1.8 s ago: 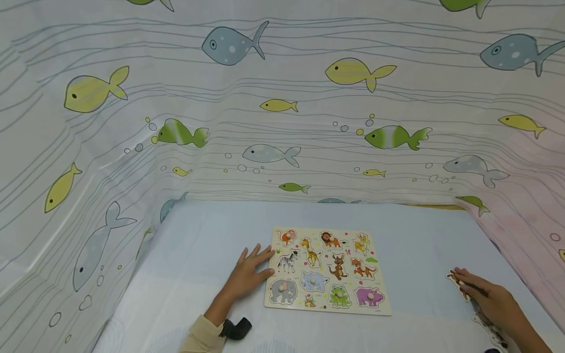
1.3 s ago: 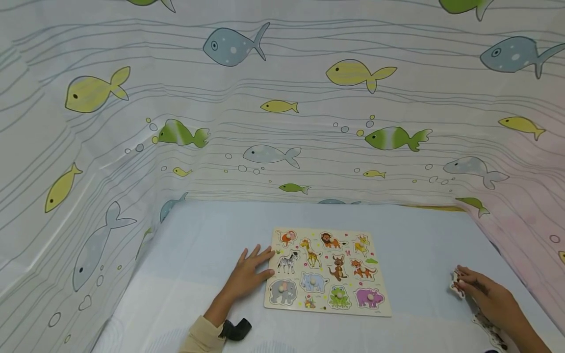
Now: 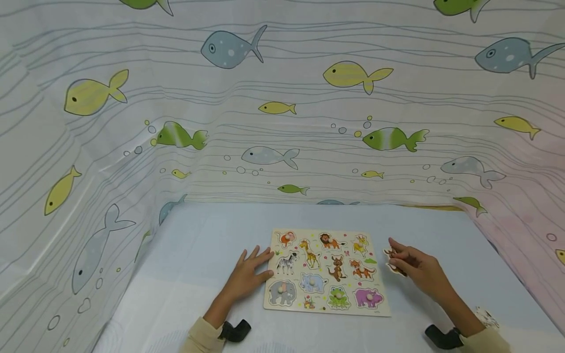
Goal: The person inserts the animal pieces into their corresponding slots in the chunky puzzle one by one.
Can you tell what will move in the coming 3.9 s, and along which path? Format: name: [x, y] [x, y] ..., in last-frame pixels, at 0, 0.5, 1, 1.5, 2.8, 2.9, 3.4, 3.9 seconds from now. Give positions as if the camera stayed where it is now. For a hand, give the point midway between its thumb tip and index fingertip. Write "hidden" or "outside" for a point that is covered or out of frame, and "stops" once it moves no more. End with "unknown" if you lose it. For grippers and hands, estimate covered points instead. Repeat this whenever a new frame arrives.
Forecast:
brown kangaroo puzzle piece: [395, 262] [361, 259] [342, 260] [338, 265] stops
right hand: [388, 263] [355, 260] [335, 261] [329, 261] [325, 261] [325, 262] [329, 263] [366, 251]

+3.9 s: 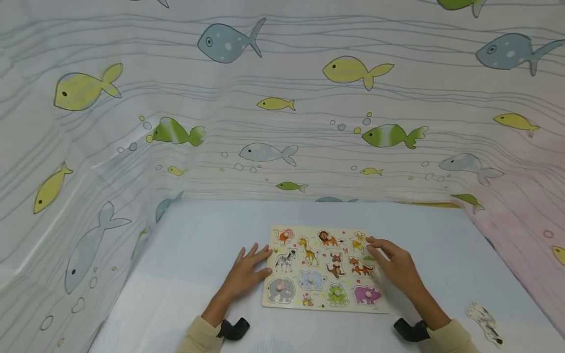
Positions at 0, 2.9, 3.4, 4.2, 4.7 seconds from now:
black and white zebra puzzle piece: [484, 323] [473, 314] [442, 299] [407, 291] [377, 275]
right hand: [364, 249] [474, 314] [443, 301] [398, 286] [371, 272]

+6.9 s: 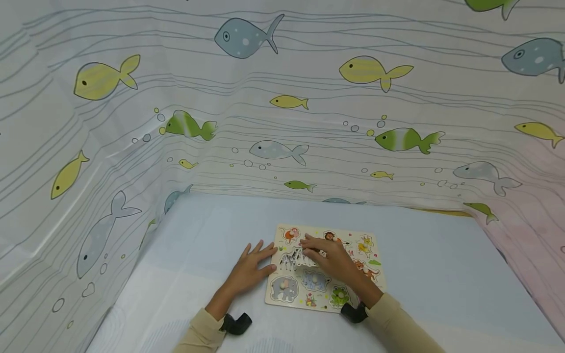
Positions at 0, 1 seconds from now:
black and white zebra puzzle piece: [305, 257] [287, 260]
right hand: [297, 251] [280, 254]

